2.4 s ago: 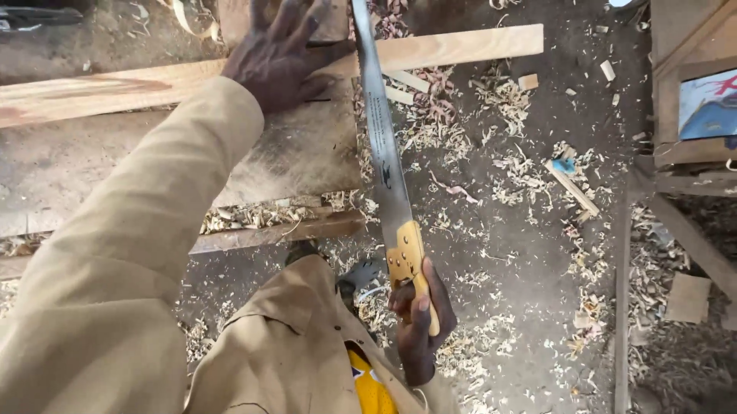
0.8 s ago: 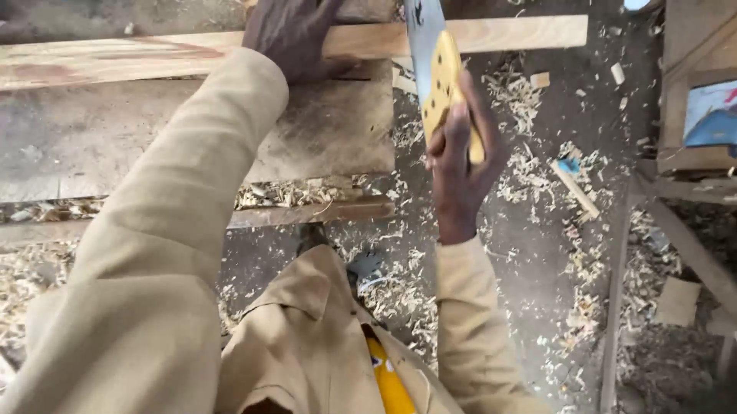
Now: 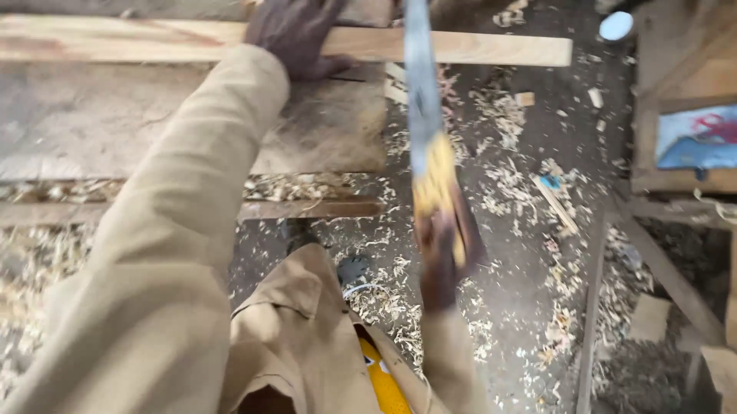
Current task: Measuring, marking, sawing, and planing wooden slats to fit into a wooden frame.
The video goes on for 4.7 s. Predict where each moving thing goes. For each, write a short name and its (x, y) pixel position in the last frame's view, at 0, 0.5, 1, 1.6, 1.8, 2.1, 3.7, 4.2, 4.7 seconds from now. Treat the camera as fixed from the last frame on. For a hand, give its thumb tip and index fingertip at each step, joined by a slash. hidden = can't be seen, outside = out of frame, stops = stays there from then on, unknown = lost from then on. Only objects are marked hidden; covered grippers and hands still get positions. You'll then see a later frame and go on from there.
hand saw with yellow wooden handle: (427, 127) (446, 66) (458, 84) (427, 144) (429, 47) (422, 198) (450, 47) (431, 166) (423, 228)
long wooden slat with reddish grain: (236, 41) (241, 47) (367, 45) (236, 43) (237, 40) hidden (230, 55) (224, 49) (221, 50)
left hand: (353, 61)/outside (363, 69)/outside (369, 68)/outside (356, 64)/outside (356, 62)/outside unknown
right hand: (447, 217)/(435, 189) (464, 111)/(471, 81) (451, 136)/(453, 107) (447, 245)/(447, 218) (448, 112)/(454, 83) (452, 311)/(443, 294) (477, 59)/(464, 35) (452, 263)/(438, 255) (435, 325)/(453, 346)

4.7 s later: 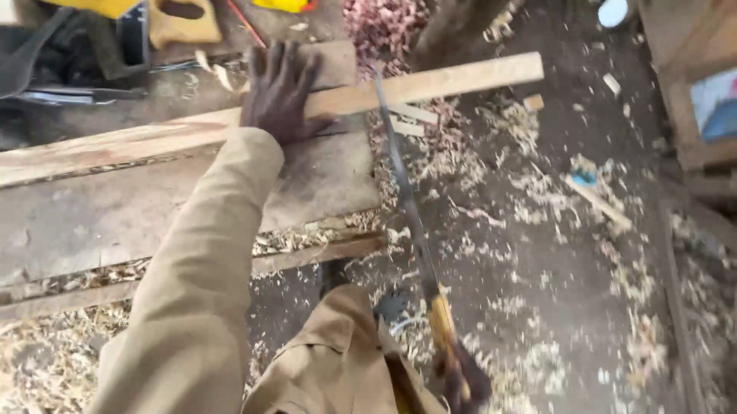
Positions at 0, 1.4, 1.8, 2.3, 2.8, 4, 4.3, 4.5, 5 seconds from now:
hand saw with yellow wooden handle: (418, 241) (411, 131) (414, 126) (408, 107) (422, 111) (433, 138) (413, 61) (423, 112) (403, 79)
long wooden slat with reddish grain: (225, 127) (220, 137) (213, 148) (218, 144) (212, 123) (215, 120) (222, 121) (198, 116) (127, 128)
left hand: (345, 119)/(327, 56) (307, 132)/(283, 112) (304, 121)/(276, 101) (330, 134)/(301, 63) (338, 118)/(308, 44) (340, 111)/(307, 35) (342, 109)/(313, 35) (332, 103)/(307, 37) (330, 82)/outside
right hand: (450, 335)/(461, 351) (437, 218)/(440, 191) (448, 216)/(448, 184) (431, 178)/(434, 149) (421, 169)/(426, 145) (452, 220)/(451, 195) (417, 103)/(422, 80) (431, 183)/(437, 158) (398, 83)/(398, 66)

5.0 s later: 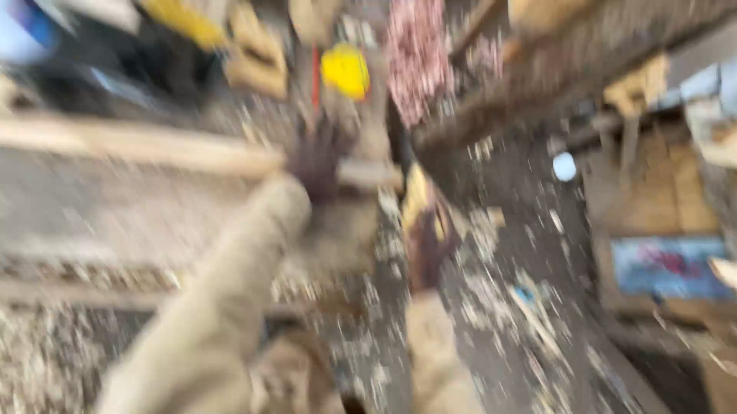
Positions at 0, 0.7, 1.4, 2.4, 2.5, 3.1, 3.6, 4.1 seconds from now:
hand saw with yellow wooden handle: (412, 178) (245, 2) (273, 51) (273, 51) (273, 51) (273, 51) (273, 51) hidden
long wooden slat with reddish grain: (173, 149) (165, 150) (130, 147) (266, 153) (263, 151) (230, 148) (248, 157) (237, 147)
metal hand plane: (121, 80) (121, 80) (143, 82) (433, 225) (417, 210) (404, 233) (433, 269) (414, 235)
left hand: (366, 169)/(366, 103) (354, 188)/(349, 136) (343, 170)/(337, 137) (370, 188)/(368, 115) (370, 186)/(369, 120) (376, 187)/(392, 167) (386, 197)/(394, 133) (371, 186)/(377, 124)
right hand: (432, 195)/(431, 180) (246, 75)/(224, 57) (143, 115)/(101, 95) (477, 252)/(451, 256) (461, 238)/(436, 246) (455, 252)/(433, 259) (481, 289)/(454, 287) (463, 253)/(435, 263)

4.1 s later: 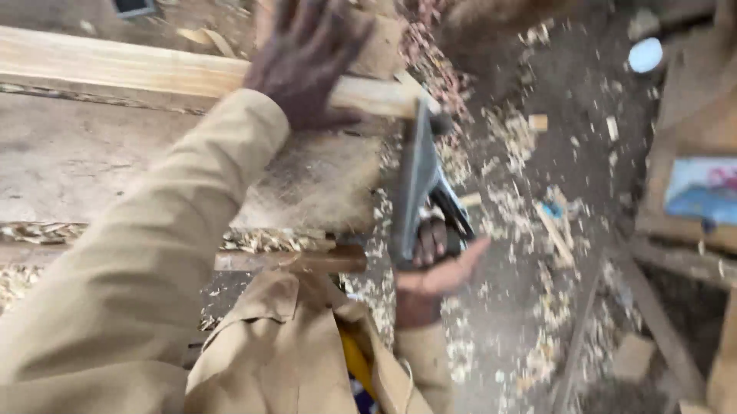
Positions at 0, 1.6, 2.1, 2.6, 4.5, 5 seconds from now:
long wooden slat with reddish grain: (150, 69) (198, 62) (191, 65) (183, 69) hidden outside
metal hand plane: (426, 190) (448, 165) (433, 119) (438, 132) (448, 147) (387, 297)
left hand: (369, 121)/(378, 17) (370, 119)/(377, 32) unknown
right hand: (489, 223)/(446, 241) (498, 211)/(456, 229) (497, 175)/(458, 190) (489, 187)/(449, 201) (507, 188)/(461, 206) (478, 382)/(431, 322)

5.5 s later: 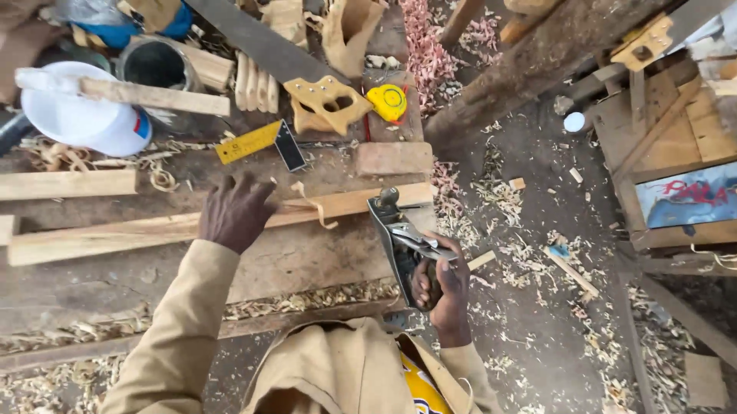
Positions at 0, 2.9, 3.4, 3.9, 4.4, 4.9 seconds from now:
long wooden slat with reddish grain: (225, 222) outside outside outside outside outside
left hand: (278, 210)/(269, 192) outside outside outside outside outside
right hand: (445, 262)/(427, 236) outside unknown

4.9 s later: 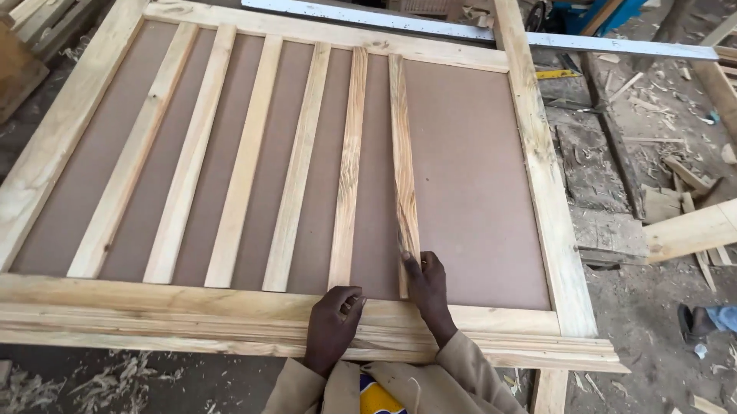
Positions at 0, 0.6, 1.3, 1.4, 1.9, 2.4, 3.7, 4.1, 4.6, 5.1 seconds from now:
left hand: (362, 299)/(363, 297) (365, 294)/(366, 289) (391, 297)/(374, 294) (391, 296)/(375, 294) (395, 297)/(377, 296) (391, 298)/(378, 300) (354, 269)/(331, 248) (354, 270)/(331, 247) (351, 269)/(330, 249) (355, 270)/(331, 253)
right hand: (406, 252)/(424, 271) (395, 252)/(406, 269) (400, 296)/(403, 264) (396, 294)/(402, 261) (394, 274)/(404, 262) (384, 256)/(404, 251) (389, 251)/(414, 258) (388, 252)/(413, 264) (384, 254)/(411, 270) (383, 256)/(412, 271)

